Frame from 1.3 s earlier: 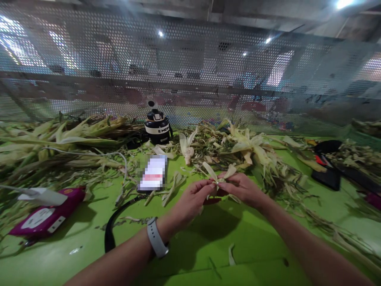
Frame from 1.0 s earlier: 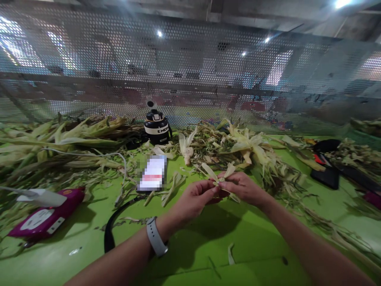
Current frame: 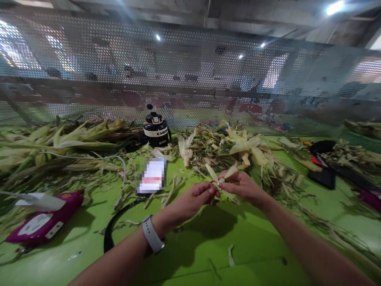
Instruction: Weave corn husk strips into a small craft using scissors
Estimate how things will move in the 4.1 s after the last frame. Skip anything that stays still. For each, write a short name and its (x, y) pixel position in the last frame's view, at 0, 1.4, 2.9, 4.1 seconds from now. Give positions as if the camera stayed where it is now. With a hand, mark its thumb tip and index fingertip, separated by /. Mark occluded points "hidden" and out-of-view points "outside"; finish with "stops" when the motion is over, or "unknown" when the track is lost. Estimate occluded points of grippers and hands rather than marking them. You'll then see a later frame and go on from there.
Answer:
small corn husk craft: (218, 182) (217, 180) (199, 166) (198, 166)
left hand: (221, 189)/(218, 200) (216, 185)/(214, 192) (200, 170)/(197, 175) (200, 169)/(200, 174)
right hand: (218, 189)/(214, 186) (233, 165)/(224, 165) (225, 143)/(224, 145) (227, 123)/(230, 132)

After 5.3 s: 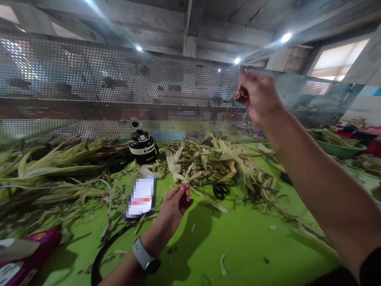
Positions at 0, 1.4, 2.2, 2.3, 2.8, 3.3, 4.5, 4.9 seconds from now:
small corn husk craft: (188, 182) (198, 193) (205, 199) (207, 201) (224, 227) (193, 186) (231, 222) (193, 186)
thin corn husk tying strip: (234, 98) (200, 199) (208, 204) (211, 203) (216, 206) (198, 198) (215, 217) (198, 197)
left hand: (190, 185)/(188, 188) (201, 199)/(198, 205) (201, 203)/(200, 213) (203, 207)/(202, 218) (217, 227)/(216, 244) (193, 192)/(192, 198) (214, 231)/(216, 240) (191, 192)/(190, 200)
right hand: (239, 75)/(240, 97) (206, 203)/(197, 200) (212, 202)/(214, 202) (215, 202)/(218, 201) (214, 194)/(220, 195) (200, 207)/(200, 211) (207, 212)/(210, 214) (199, 207)/(202, 212)

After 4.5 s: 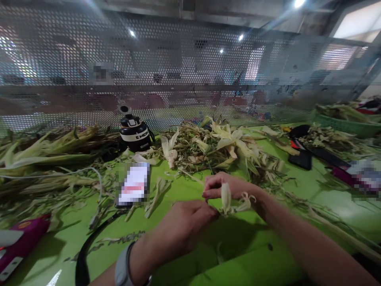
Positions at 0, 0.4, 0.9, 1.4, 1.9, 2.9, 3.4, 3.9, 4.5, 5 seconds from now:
small corn husk craft: (229, 209) (187, 171) (195, 178) (193, 176) (193, 173) (204, 177) (195, 174) (191, 172) (193, 175) (199, 184)
thin corn husk tying strip: (211, 203) (192, 182) (193, 186) (192, 185) (195, 181) (200, 184) (194, 182) (192, 180) (192, 185) (201, 183)
left hand: (209, 218)/(212, 227) (184, 178)/(184, 186) (191, 188)/(189, 198) (190, 184)/(188, 195) (189, 181)/(189, 193) (193, 188)/(198, 193) (191, 182)/(191, 191) (188, 179)/(192, 181) (189, 181)/(191, 186) (197, 194)/(201, 193)
right hand: (202, 198)/(207, 201) (193, 193)/(198, 198) (193, 191)/(200, 201) (195, 192)/(203, 203) (198, 187)/(203, 197) (197, 187)/(202, 194) (197, 185)/(201, 198) (194, 183)/(202, 183) (194, 190)/(203, 201) (201, 179)/(208, 188)

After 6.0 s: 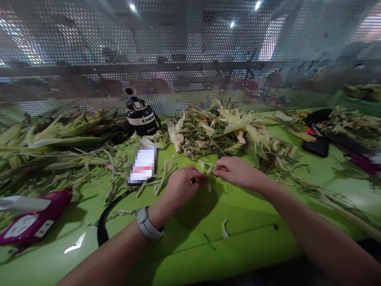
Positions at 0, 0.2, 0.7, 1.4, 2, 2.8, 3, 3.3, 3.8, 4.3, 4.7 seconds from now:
small corn husk craft: (208, 172) (211, 175) (212, 181) (212, 186) (211, 189) (211, 190) (209, 187) (208, 186) (210, 184) (210, 175) (219, 169)
thin corn husk tying strip: (212, 170) (213, 172) (213, 171) (209, 177) (209, 176) (210, 172) (210, 171) (210, 172) (212, 174) (211, 178) (213, 171)
left hand: (203, 180)/(208, 179) (210, 187)/(214, 190) (213, 190)/(216, 193) (215, 188)/(216, 195) (213, 190)/(213, 193) (203, 191)/(211, 191) (205, 189)/(209, 188) (205, 185)/(209, 183) (205, 185)/(212, 180) (199, 180)/(198, 184) (201, 175)/(198, 176)
right hand: (215, 173)/(217, 177) (213, 173)/(217, 178) (217, 172)/(215, 171) (207, 175)/(207, 176) (219, 189)/(214, 190) (215, 189)/(209, 190) (215, 188)/(209, 189) (210, 189)/(209, 187) (214, 185)/(212, 187) (223, 180)/(222, 182) (222, 169)/(224, 170)

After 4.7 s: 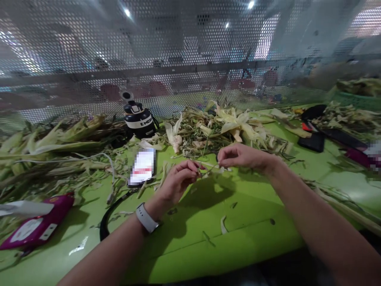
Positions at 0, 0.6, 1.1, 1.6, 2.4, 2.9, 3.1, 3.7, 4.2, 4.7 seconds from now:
small corn husk craft: (215, 168) (207, 170) (207, 178) (207, 173) (199, 167) (198, 169) (198, 166) (198, 165) (194, 164) (200, 173)
thin corn husk tying strip: (210, 169) (206, 165) (205, 170) (205, 170) (200, 169) (198, 170) (203, 163) (198, 163) (200, 163) hidden
left hand: (199, 174)/(196, 174) (205, 169)/(203, 171) (204, 173)/(202, 177) (199, 179)/(205, 179) (195, 169)/(200, 170) (198, 166)/(195, 180) (201, 166)/(198, 179) (197, 165)/(195, 168) (179, 154)/(177, 157) (195, 164)/(190, 170)
right hand: (219, 167)/(221, 168) (206, 164)/(212, 167) (206, 173)/(212, 175) (203, 168)/(207, 171) (203, 173)/(206, 179) (200, 176)/(204, 182) (202, 163)/(205, 169) (202, 163)/(205, 165) (205, 165)/(214, 168) (211, 149)/(217, 155)

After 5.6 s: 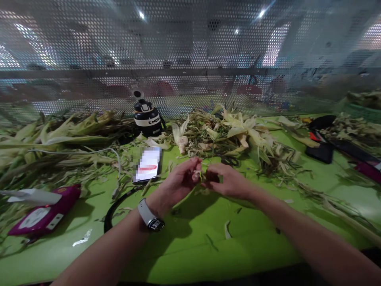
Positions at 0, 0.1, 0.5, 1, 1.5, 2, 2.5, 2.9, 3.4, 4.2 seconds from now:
small corn husk craft: (201, 176) (205, 176) (207, 168) (210, 166) (196, 154) (193, 151) (185, 146) (189, 147) (193, 152) (185, 144)
black-handled scissors: (226, 160) (226, 160) (226, 160) (226, 160) (226, 160) (229, 161) (241, 145) (220, 160) (220, 163) (217, 164)
left hand: (198, 158)/(199, 160) (188, 151)/(189, 149) (209, 166)/(211, 170) (213, 170)/(212, 170) (198, 158)/(196, 160) (193, 156)/(191, 154) (185, 149)/(183, 149) (188, 152)/(187, 152) (194, 156)/(191, 154) (184, 149)/(180, 147)
right hand: (203, 184)/(211, 184) (202, 179)/(209, 179) (207, 177)/(208, 173) (214, 163)/(215, 161) (231, 144)/(233, 144) (232, 169)/(235, 168) (244, 149)/(245, 157) (224, 158)/(222, 174) (223, 162)/(224, 176) (220, 160)/(219, 178)

